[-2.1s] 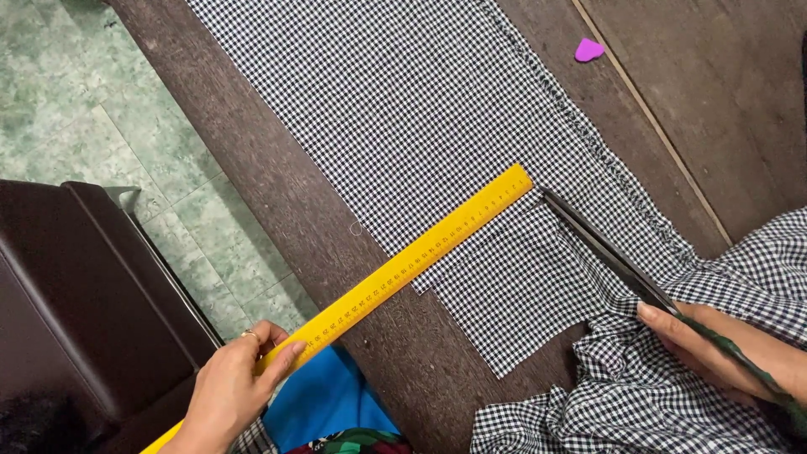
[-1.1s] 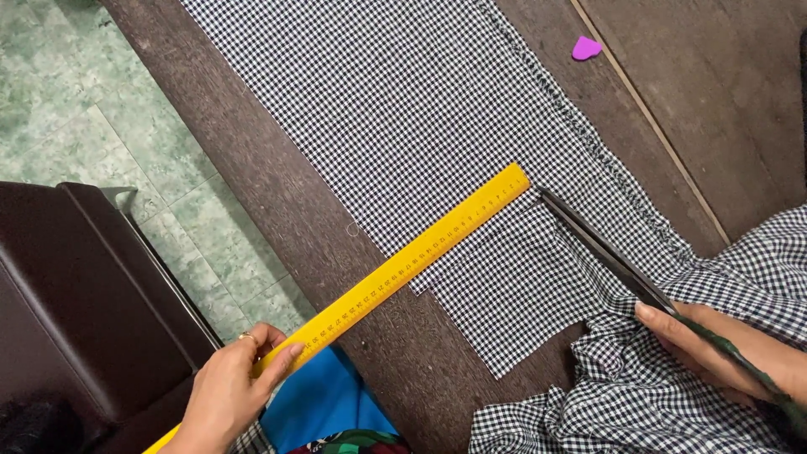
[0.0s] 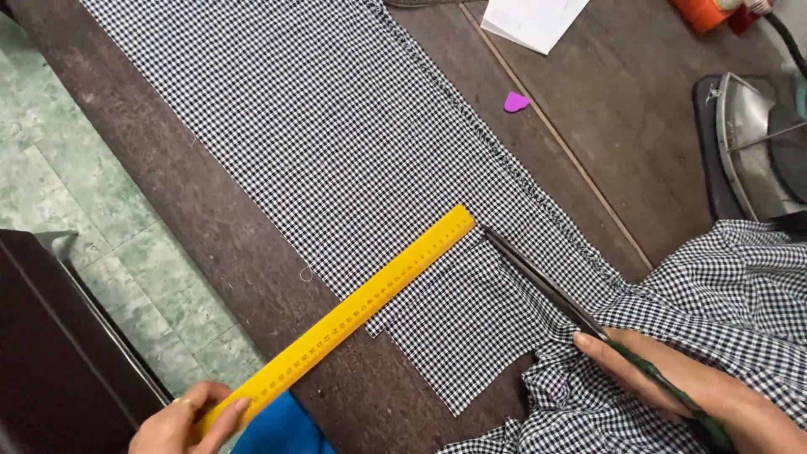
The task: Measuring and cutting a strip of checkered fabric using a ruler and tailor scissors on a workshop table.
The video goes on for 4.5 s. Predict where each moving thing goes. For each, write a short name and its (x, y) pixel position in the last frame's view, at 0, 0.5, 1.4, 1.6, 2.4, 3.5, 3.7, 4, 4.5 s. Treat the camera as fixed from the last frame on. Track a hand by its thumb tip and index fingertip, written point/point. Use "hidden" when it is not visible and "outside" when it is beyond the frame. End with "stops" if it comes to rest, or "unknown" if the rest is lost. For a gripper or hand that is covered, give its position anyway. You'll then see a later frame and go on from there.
yellow ruler: (322, 338) (283, 400) (343, 338) stops
green-handled tailor scissors: (590, 327) (614, 316) (600, 325) (598, 321) (593, 316) (572, 302) (564, 297) (559, 283) (563, 294)
left hand: (238, 403)/(231, 409) (255, 386)/(219, 393) (443, 275)/(461, 243) (444, 276)/(461, 244) (443, 273)/(461, 242) (442, 281)/(466, 244) stops
right hand: (567, 348)/(611, 378) (676, 338)/(604, 340) (635, 357)/(614, 332) (606, 343)/(590, 324) (581, 334)/(568, 347) (578, 324)/(586, 309) (575, 328)/(575, 303) (594, 383)/(566, 302) (597, 399)/(571, 315)

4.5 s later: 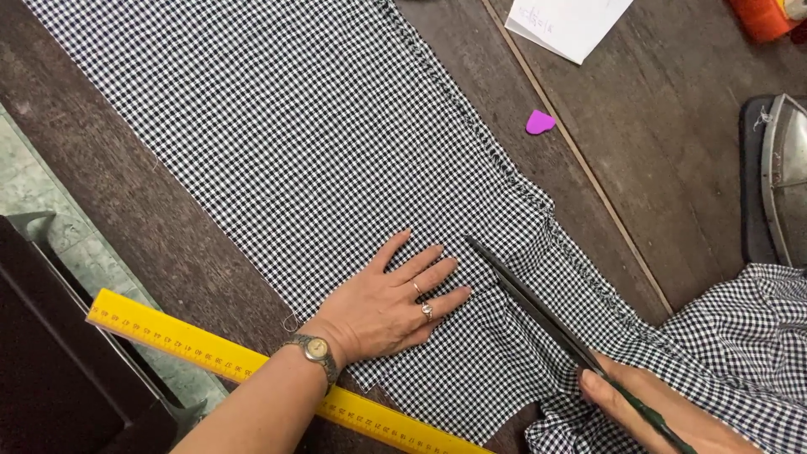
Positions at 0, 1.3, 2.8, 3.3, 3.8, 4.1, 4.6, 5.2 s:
green-handled tailor scissors: (576, 349) (574, 349) (547, 320) (522, 291) (517, 292) (517, 289) (500, 268) (495, 261)
left hand: (442, 332)/(468, 290) (442, 330)/(466, 291) (446, 325)/(456, 282) (368, 243)/(393, 186) (368, 246)/(392, 190) unknown
right hand: outside/(585, 380) outside/(586, 376) (596, 424)/(550, 338) (579, 375)/(540, 303) (533, 342)/(516, 292) (540, 379)/(520, 306) (515, 322)/(491, 280) (513, 304)/(494, 272)

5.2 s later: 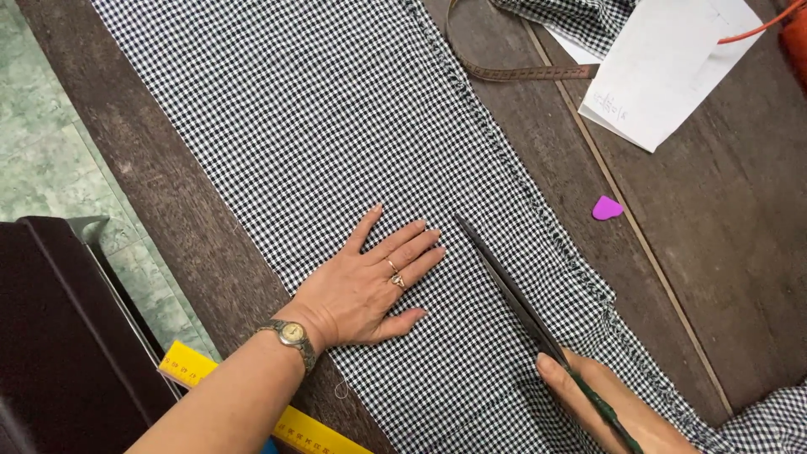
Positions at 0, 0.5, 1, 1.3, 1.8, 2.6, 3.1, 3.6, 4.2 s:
green-handled tailor scissors: (545, 338) (536, 317) (530, 306) (530, 307) (527, 312) (528, 308) (528, 319) stops
left hand: (426, 317)/(446, 248) (427, 314)/(448, 245) (429, 315)/(449, 246) (432, 313)/(451, 244) (425, 319)/(444, 252) (428, 311)/(446, 250) (368, 239)/(396, 187) stops
right hand: (564, 391)/(541, 347) (556, 386)/(553, 327) (559, 420)/(525, 332) (506, 333)/(492, 305) (515, 329)/(542, 365) (515, 327)/(492, 334) (515, 336)/(488, 343) (509, 328)/(513, 362) (514, 332)/(533, 363)

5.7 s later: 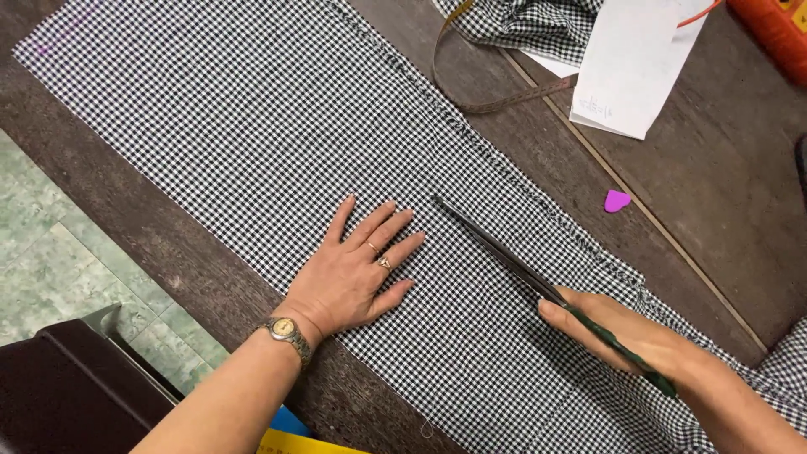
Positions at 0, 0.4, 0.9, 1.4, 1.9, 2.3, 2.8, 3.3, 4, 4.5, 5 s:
green-handled tailor scissors: (547, 290) (547, 289) (531, 277) (522, 268) (503, 253) (493, 244) (488, 240) (471, 225) (467, 216) (461, 223) (452, 218)
left hand: (415, 286)/(427, 232) (416, 283)/(427, 231) (417, 287)/(425, 227) (417, 286)/(424, 227) (417, 287)/(423, 227) (417, 288)/(422, 227) (416, 290)/(421, 230) (413, 288)/(420, 231) (416, 288)/(421, 232) (278, 174)/(285, 119) (269, 166)/(285, 114)
right hand: (538, 308)/(556, 337) (539, 309)/(541, 335) (526, 297)/(538, 329) (512, 289)/(518, 321) (493, 271)/(515, 303) (480, 264)/(516, 288) (473, 262)/(513, 283) (454, 230)/(480, 269) (453, 233)/(433, 226) (451, 239)/(433, 245) (441, 231)/(444, 263)

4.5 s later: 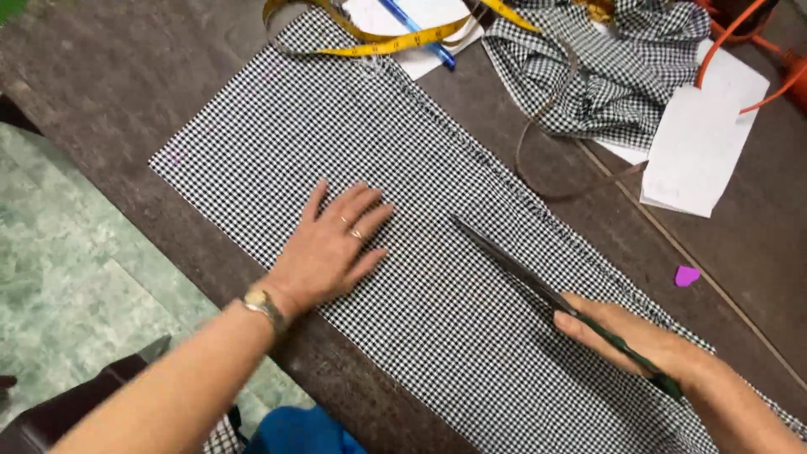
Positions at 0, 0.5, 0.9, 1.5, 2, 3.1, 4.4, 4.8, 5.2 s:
green-handled tailor scissors: (557, 300) (545, 293) (541, 289) (532, 282) (518, 267) (487, 242) (464, 221) (472, 226) (472, 231)
yellow and brown measuring tape: (527, 25) (527, 25) (527, 25) (527, 25) (527, 25) (527, 25) (527, 25) (487, 1) outside
left hand: (388, 257)/(394, 208) (380, 249)/(391, 201) (380, 249)/(392, 200) (378, 250)/(391, 202) (379, 250)/(392, 201) (381, 250)/(388, 197) (377, 246)/(382, 196) (295, 66)/(297, 57) (298, 76)/(284, 21)
right hand: (554, 320)/(524, 314) (539, 308)/(538, 333) (535, 306)/(543, 332) (527, 299)/(514, 308) (510, 286)/(520, 314) (478, 262)/(511, 281) (450, 240)/(493, 258) (502, 262)/(487, 236) (488, 280)/(487, 241)

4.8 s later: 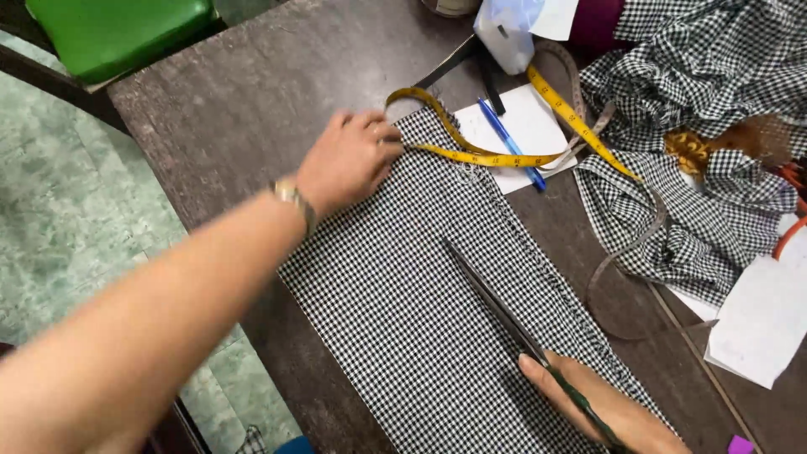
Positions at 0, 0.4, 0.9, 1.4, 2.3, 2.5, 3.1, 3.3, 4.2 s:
green-handled tailor scissors: (532, 348) (531, 352) (522, 327) (515, 318) (495, 287) (494, 285) (468, 256) (467, 256) (454, 237)
left hand: (397, 160)/(398, 151) (398, 171)/(398, 121) (387, 242)/(385, 184) (388, 240)/(387, 184) (387, 242)/(385, 184) (387, 241)/(385, 183) (387, 244)/(376, 182) stops
right hand: (565, 405)/(542, 358) (546, 417)/(542, 362) (513, 342)/(521, 342) (506, 332)/(503, 354) (478, 302)/(519, 333) (478, 302)/(521, 334) (453, 267)/(485, 302) (451, 268)/(487, 303) (438, 240)/(461, 284)

